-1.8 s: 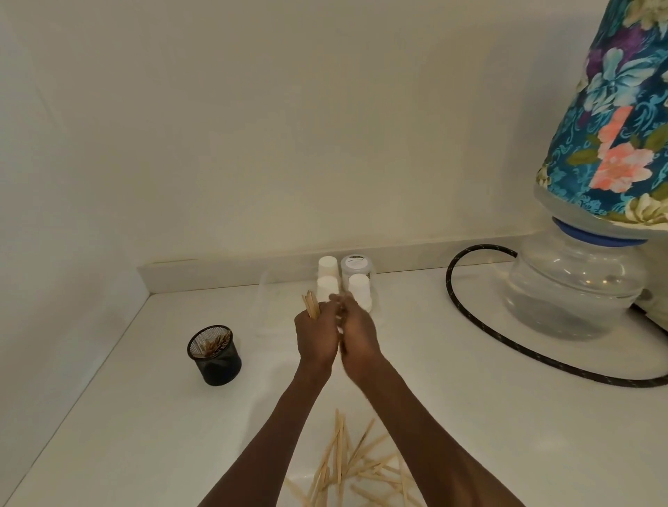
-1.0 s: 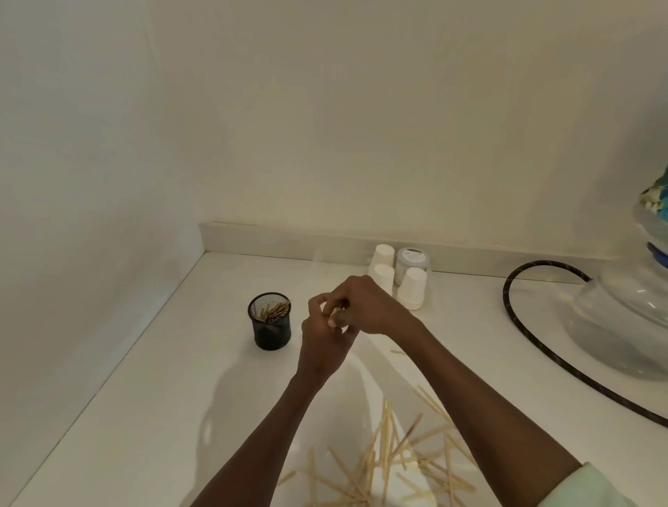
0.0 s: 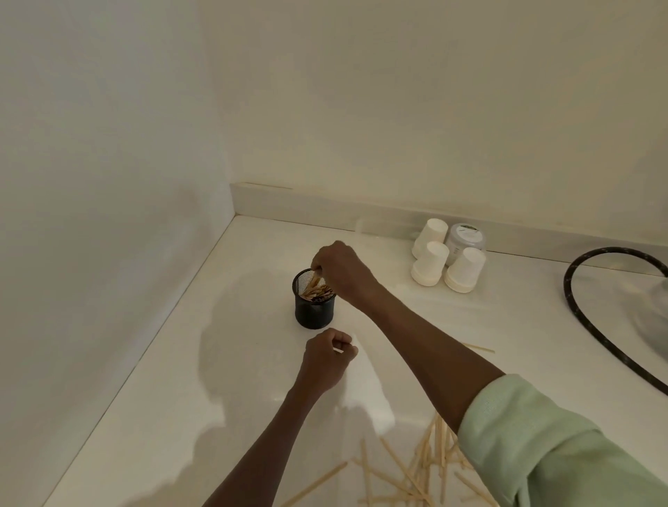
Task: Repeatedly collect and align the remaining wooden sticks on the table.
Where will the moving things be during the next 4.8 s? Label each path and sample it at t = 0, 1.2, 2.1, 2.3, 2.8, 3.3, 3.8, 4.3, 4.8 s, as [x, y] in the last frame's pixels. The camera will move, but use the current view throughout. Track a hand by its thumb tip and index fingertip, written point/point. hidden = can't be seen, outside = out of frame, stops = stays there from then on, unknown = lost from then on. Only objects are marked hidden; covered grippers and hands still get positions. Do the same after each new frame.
bundle of wooden sticks: [432, 447] [432, 447] [444, 426] [438, 409] [439, 399] [447, 391] [439, 381] [454, 369] [448, 356]
left hand: [354, 345]/[350, 343] [334, 467]/[331, 454] [472, 443]/[417, 404] [452, 425]/[434, 402] [441, 414]/[431, 419] [437, 403]/[429, 399] [436, 374]/[437, 368] [448, 360]/[460, 359] [444, 345]/[460, 345]
right hand: [325, 268]/[321, 270] [486, 368]/[478, 358] [480, 419]/[509, 419] [488, 420]/[506, 410] [503, 412]/[506, 407] [509, 411]/[525, 415] [508, 392]/[515, 390] [464, 361]/[477, 369] [452, 346]/[453, 349]

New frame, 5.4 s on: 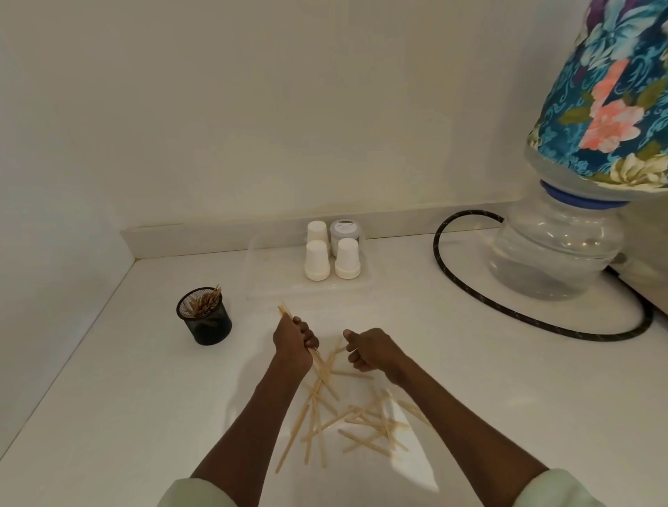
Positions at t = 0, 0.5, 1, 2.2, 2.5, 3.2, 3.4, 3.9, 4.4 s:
bundle of wooden sticks: [306, 341] [320, 304] [312, 283] [283, 293] [268, 300] [243, 310] [236, 310] [201, 273] [198, 297]
left hand: [291, 315]/[299, 321] [300, 274]/[326, 293] [334, 260]/[337, 288] [316, 295]/[309, 294] [282, 308]/[289, 315] [248, 312]/[242, 325] [243, 315]/[238, 323] [244, 329]/[238, 328] [250, 340]/[241, 339]
right hand: [346, 331]/[350, 354] [351, 299]/[320, 304] [339, 282]/[316, 282] [271, 282]/[261, 268] [265, 291]/[256, 282] [248, 296]/[238, 296] [238, 296]/[229, 299] [213, 252]/[207, 254] [205, 281]/[201, 286]

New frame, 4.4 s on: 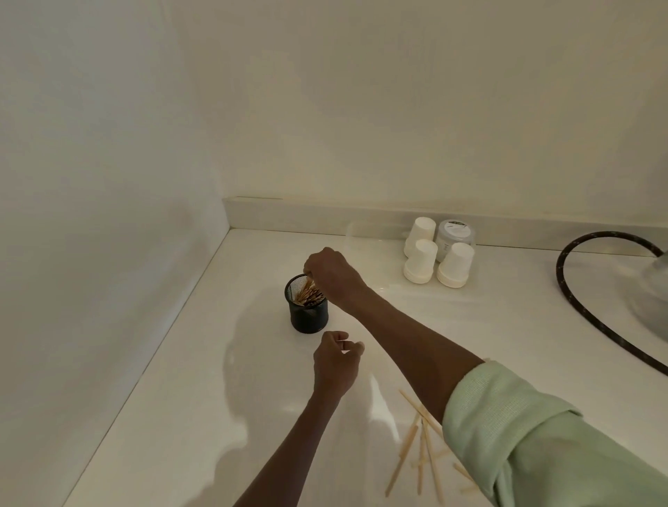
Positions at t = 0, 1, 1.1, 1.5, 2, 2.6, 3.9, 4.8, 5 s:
bundle of wooden sticks: [426, 444] [426, 444] [426, 444] [451, 431] [470, 433] [466, 419] [468, 402] [458, 393] [457, 390]
left hand: [360, 342]/[348, 338] [435, 455]/[394, 435] [440, 457]/[401, 437] [436, 428]/[426, 431] [506, 502]/[430, 391] [471, 418]/[419, 377] [449, 429]/[450, 433] [455, 376]/[430, 360] [444, 374]/[432, 365]
right hand: [321, 270]/[314, 275] [488, 373]/[478, 370] [493, 376]/[487, 376] [531, 403]/[533, 407] [552, 483]/[542, 438] [506, 473]/[527, 432] [520, 339]/[516, 343] [466, 412]/[469, 405] [484, 401]/[479, 399]

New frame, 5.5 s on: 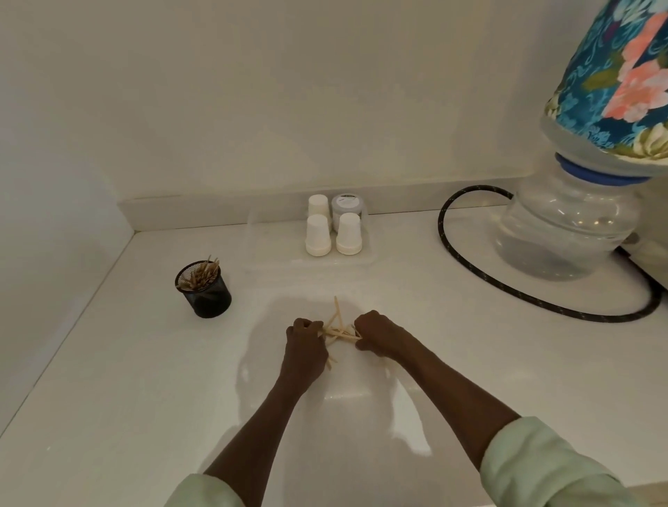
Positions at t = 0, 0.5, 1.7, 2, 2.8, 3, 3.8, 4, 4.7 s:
bundle of wooden sticks: [339, 335] [347, 332] [338, 321] [338, 325] [293, 349] [290, 351] [293, 359] [297, 356] [311, 319]
left hand: [318, 338]/[324, 324] [310, 334]/[321, 333] [337, 310]/[352, 314] [338, 314]/[348, 308] [291, 321]/[299, 327] [287, 323]/[295, 329] [286, 334]/[297, 338] [288, 330]/[301, 334] [301, 302]/[319, 298]
right hand: [360, 345]/[366, 336] [375, 341]/[384, 329] [350, 277]/[349, 278] [329, 282]/[342, 300] [317, 344]/[330, 317] [318, 352]/[324, 329] [333, 337]/[338, 327] [334, 325]/[340, 322] [313, 308]/[305, 310]

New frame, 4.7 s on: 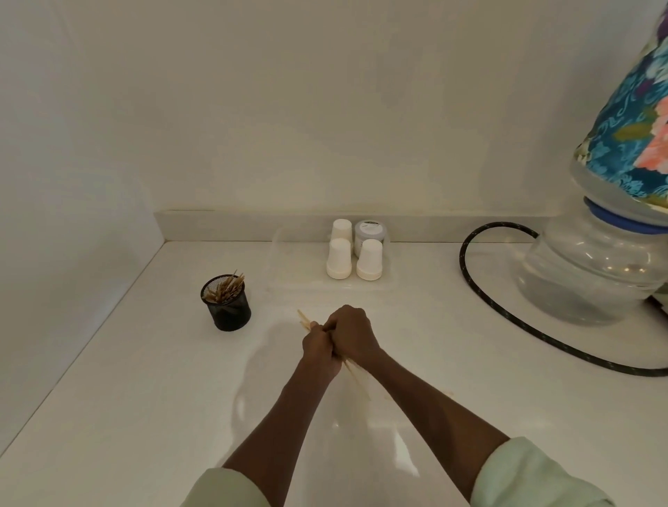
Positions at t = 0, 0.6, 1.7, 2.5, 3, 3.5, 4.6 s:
bundle of wooden sticks: [329, 342] [332, 334] [320, 342] [327, 363] [327, 361] [341, 371] [346, 337]
left hand: [320, 324]/[338, 322] [307, 291]/[321, 310] [348, 355]/[321, 353] [336, 377]/[325, 372] [327, 362]/[322, 365] [346, 342]/[354, 356] [330, 308]/[365, 328]
right hand: [332, 331]/[324, 333] [355, 327]/[335, 338] [396, 383]/[395, 357] [394, 382]/[398, 367] [418, 363]/[415, 365] [416, 388]/[424, 383] [352, 348]/[356, 344]

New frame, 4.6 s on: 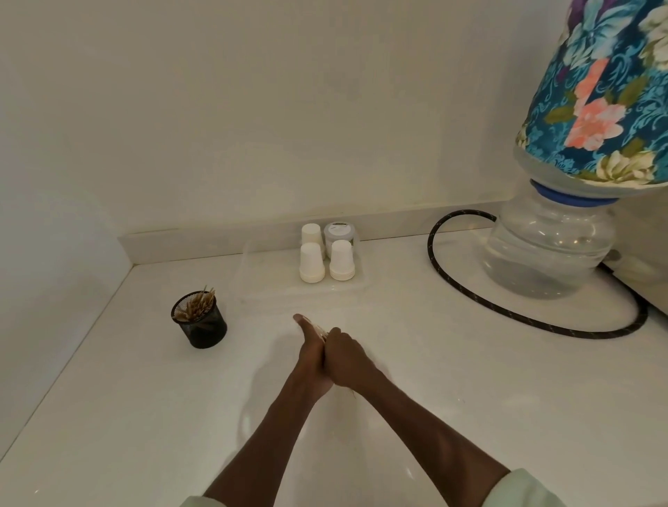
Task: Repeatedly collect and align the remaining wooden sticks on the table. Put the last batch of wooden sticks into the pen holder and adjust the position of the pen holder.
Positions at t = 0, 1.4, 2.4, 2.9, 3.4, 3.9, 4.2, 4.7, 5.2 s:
bundle of wooden sticks: [320, 338] [302, 304] [300, 296] [290, 300] [272, 304] [248, 313] [241, 313] [188, 277] [190, 300]
left hand: [301, 311]/[339, 327] [317, 280]/[317, 307] [319, 277]/[322, 302] [313, 291]/[319, 309] [284, 307]/[295, 310] [252, 322]/[255, 334] [258, 315]/[252, 325] [269, 337]/[268, 338] [269, 332]/[267, 333]
right hand: [327, 348]/[331, 344] [335, 300]/[299, 310] [338, 298]/[298, 301] [321, 285]/[291, 297] [260, 298]/[258, 279] [240, 313]/[236, 310] [234, 299]/[233, 295] [191, 259]/[190, 259] [176, 288]/[186, 287]

